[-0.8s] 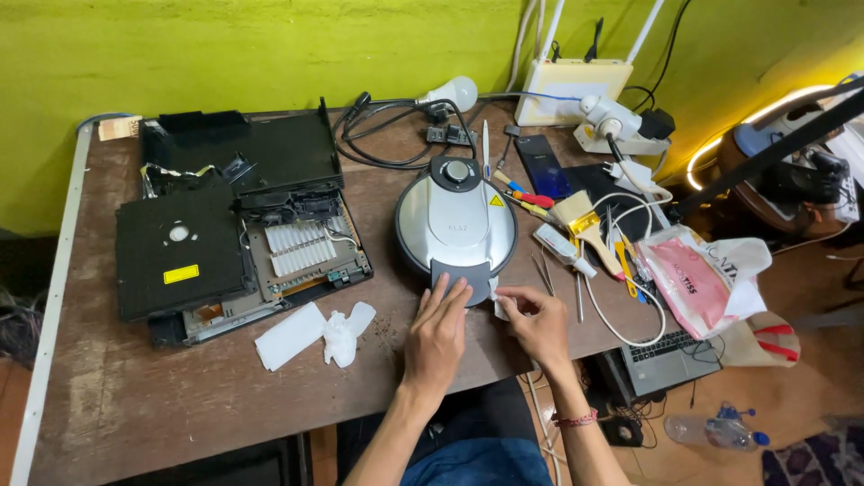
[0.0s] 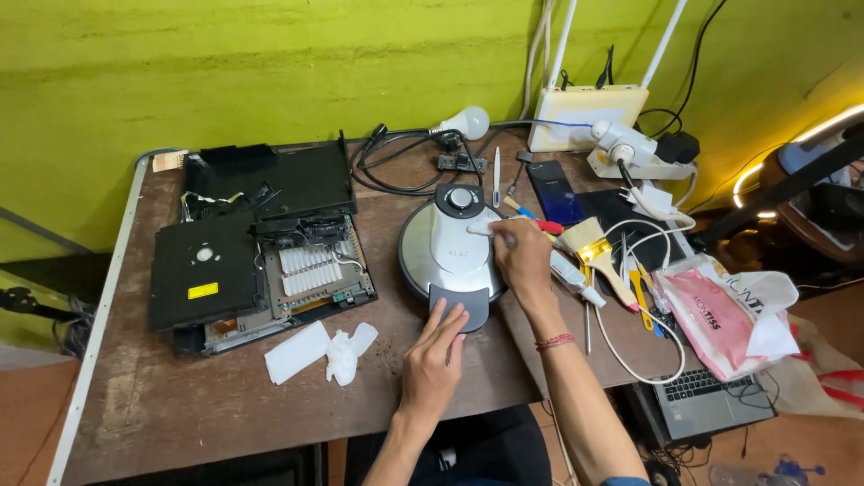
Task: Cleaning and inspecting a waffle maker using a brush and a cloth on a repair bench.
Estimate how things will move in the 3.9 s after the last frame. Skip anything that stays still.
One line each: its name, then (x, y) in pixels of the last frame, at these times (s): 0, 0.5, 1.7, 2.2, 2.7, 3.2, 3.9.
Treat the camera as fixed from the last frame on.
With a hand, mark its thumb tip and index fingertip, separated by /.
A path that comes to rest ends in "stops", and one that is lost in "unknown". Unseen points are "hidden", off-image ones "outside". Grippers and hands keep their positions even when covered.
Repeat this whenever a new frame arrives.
small white wiping cloth: (482, 227) (415, 232) (413, 284) (423, 216) (468, 218) stops
left hand: (459, 335)/(466, 312) (455, 335)/(467, 315) (451, 341)/(450, 338) (455, 332)/(466, 314) stops
right hand: (501, 236)/(492, 226) (429, 247)/(420, 228) (419, 308)/(415, 285) (414, 253)/(430, 216) (469, 236)/(473, 217) (469, 213)/(469, 211) (471, 216)/(466, 213)

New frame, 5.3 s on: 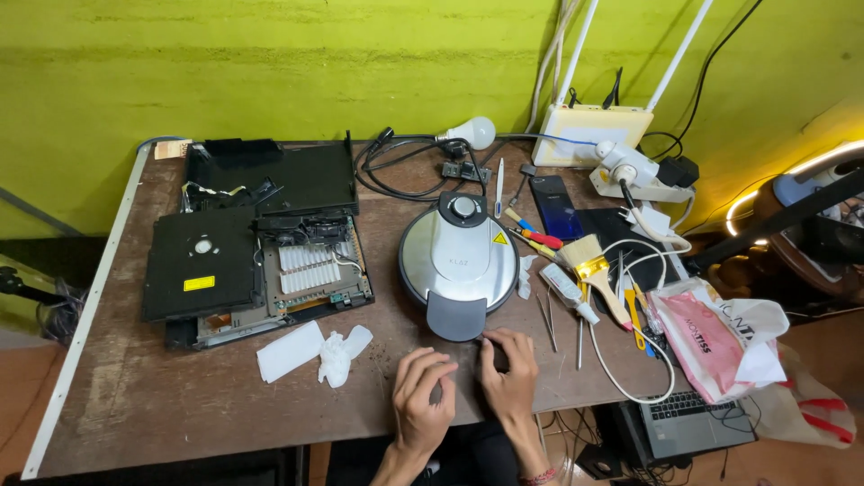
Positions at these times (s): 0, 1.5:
right hand: (489, 342)/(483, 335) (468, 361)/(464, 354)

